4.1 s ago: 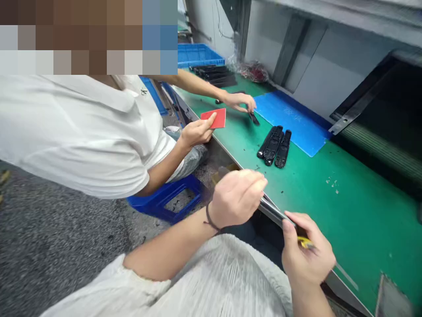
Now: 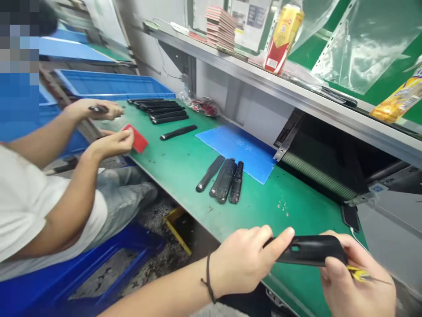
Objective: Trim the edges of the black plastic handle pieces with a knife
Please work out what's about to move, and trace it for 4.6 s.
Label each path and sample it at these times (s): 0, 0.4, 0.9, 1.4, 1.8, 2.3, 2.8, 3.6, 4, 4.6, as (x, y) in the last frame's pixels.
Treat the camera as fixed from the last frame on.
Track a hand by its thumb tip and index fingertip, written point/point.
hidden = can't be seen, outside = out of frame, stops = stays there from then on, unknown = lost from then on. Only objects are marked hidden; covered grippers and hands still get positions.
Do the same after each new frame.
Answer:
black plastic handle piece: (303, 250) (209, 295) (139, 300) (137, 268) (143, 255) (194, 290) (199, 295) (196, 270) (194, 269) (172, 253)
yellow utility knife: (359, 275) (241, 305) outside outside (193, 277) (261, 243) (265, 244) (231, 276) (226, 284) (215, 297)
left hand: (276, 260)/(293, 232) (199, 301)/(227, 284) (139, 275)/(151, 297) (132, 248)/(144, 269) (136, 245)/(163, 233) (189, 282)/(206, 272) (196, 286)/(212, 278) (191, 258)/(202, 267) (187, 254)/(202, 259) (166, 233)/(179, 240)
right hand: (320, 256)/(320, 248) (213, 289)/(211, 291) outside outside (183, 285)/(185, 256) (213, 270)/(241, 251) (215, 268)/(249, 255) outside/(209, 292) outside/(209, 302) outside

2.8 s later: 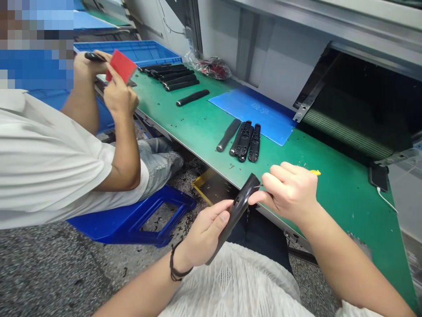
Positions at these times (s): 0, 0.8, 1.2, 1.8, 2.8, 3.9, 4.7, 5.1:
black plastic handle piece: (233, 217) (228, 200) (226, 199) (206, 191) (207, 224) (218, 222) (222, 233) (225, 232)
yellow utility knife: (291, 180) (259, 207) (254, 212) (245, 222) (229, 238) (260, 221) (261, 206) (264, 208)
left hand: (230, 210)/(241, 210) (223, 190)/(233, 200) (220, 187)/(232, 195) (199, 176)/(210, 183) (211, 216)/(212, 220) (213, 207)/(219, 227) (226, 208)/(227, 229) (229, 210)/(229, 229)
right hand: (245, 197)/(274, 192) (214, 229)/(240, 218) (214, 231)/(240, 225) (201, 245)/(227, 236) (209, 247)/(217, 237) (213, 247)/(234, 229) (233, 221)/(247, 211) (230, 221)/(254, 217)

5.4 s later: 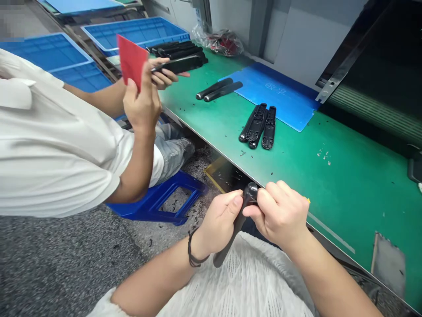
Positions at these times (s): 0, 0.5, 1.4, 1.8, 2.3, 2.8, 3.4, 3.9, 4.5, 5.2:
black plastic handle piece: (237, 224) (235, 211) (216, 190) (206, 184) (207, 187) (224, 193) (228, 216) (230, 213) (239, 208) (241, 208)
yellow utility knife: (284, 202) (266, 215) (256, 227) (240, 203) (243, 201) (252, 227) (260, 221) (271, 225) (273, 214) (289, 209)
left hand: (242, 195)/(242, 216) (233, 172)/(235, 196) (202, 154)/(213, 168) (188, 161)/(197, 170) (188, 164)/(197, 173) (219, 187)/(218, 177) (228, 212)/(223, 213) (225, 209)/(226, 212) (237, 193)/(229, 212) (242, 193)/(232, 212)
right hand: (243, 210)/(263, 209) (228, 232)/(249, 224) (216, 237)/(240, 242) (227, 209)/(230, 198) (229, 208)/(232, 186) (236, 216)/(237, 210) (223, 248)/(242, 230) (224, 244)/(251, 236) (246, 220)/(254, 215) (241, 215)/(265, 220)

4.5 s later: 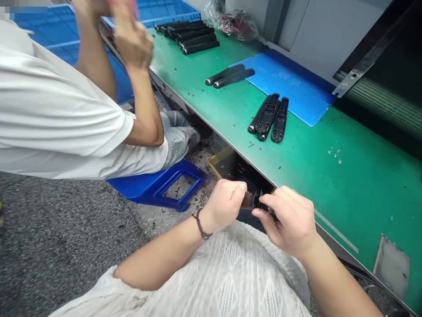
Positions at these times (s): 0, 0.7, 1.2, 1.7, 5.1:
black plastic handle piece: (245, 200) (249, 199) (241, 194) (235, 191) (248, 110)
yellow utility knife: (282, 208) (299, 204) (275, 200) (295, 198) hidden
left hand: (245, 184)/(235, 203) (249, 185)/(239, 203) (248, 183)/(237, 201) (242, 182)/(235, 198) (194, 146)/(221, 181)
right hand: (253, 212)/(261, 207) (249, 206)/(272, 214) (255, 202)/(261, 182) (278, 186)/(276, 183) unknown

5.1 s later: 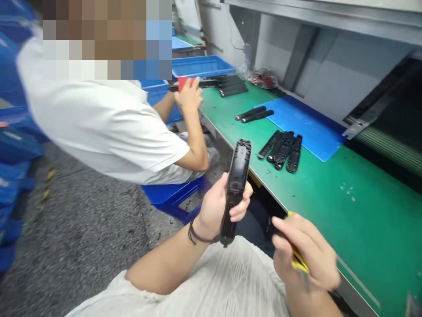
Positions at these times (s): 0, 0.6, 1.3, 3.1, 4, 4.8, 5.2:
black plastic handle piece: (235, 192) (238, 186) (244, 181) (268, 208) (262, 198) (240, 187) (233, 186)
yellow utility knife: hidden (259, 247) (261, 210) (309, 204) (289, 223) (270, 224) (258, 216)
left hand: (231, 171)/(248, 200) (229, 167)/(248, 191) (239, 185)/(251, 181) (271, 192)/(278, 186) (263, 180)/(272, 179) (236, 173)/(242, 174) (229, 173)/(235, 174)

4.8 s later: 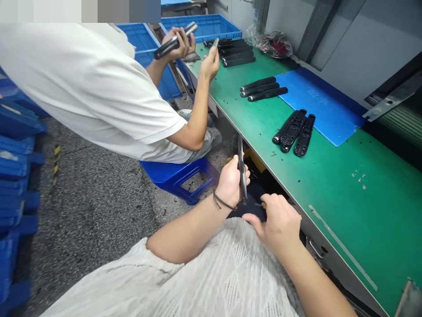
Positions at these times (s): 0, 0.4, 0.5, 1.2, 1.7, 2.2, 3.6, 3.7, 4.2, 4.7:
black plastic handle piece: (242, 169) (235, 168) (240, 173) (250, 211) (255, 213) (258, 207) (263, 219) (263, 221) (263, 215) (262, 206)
yellow utility knife: (274, 210) (260, 200) (254, 203) (289, 223) (295, 219) (305, 223) (314, 215) (311, 215) (294, 219) (284, 225)
left hand: (238, 154)/(245, 156) (231, 154)/(237, 156) (237, 156)/(242, 158) (257, 207)/(251, 209) (257, 208)/(255, 210) (256, 196)/(255, 208) (272, 197)/(266, 218) (273, 194)/(267, 216) (269, 178)/(265, 203) (262, 167)/(262, 194)
right hand: (252, 208)/(260, 203) (245, 202)/(250, 187) (244, 203)/(246, 198) (254, 252)/(265, 224) (249, 240)/(272, 234) (259, 229)/(275, 220) (272, 212)/(287, 218) (271, 212)/(285, 216) (259, 222)/(272, 220) (254, 226)/(266, 229)

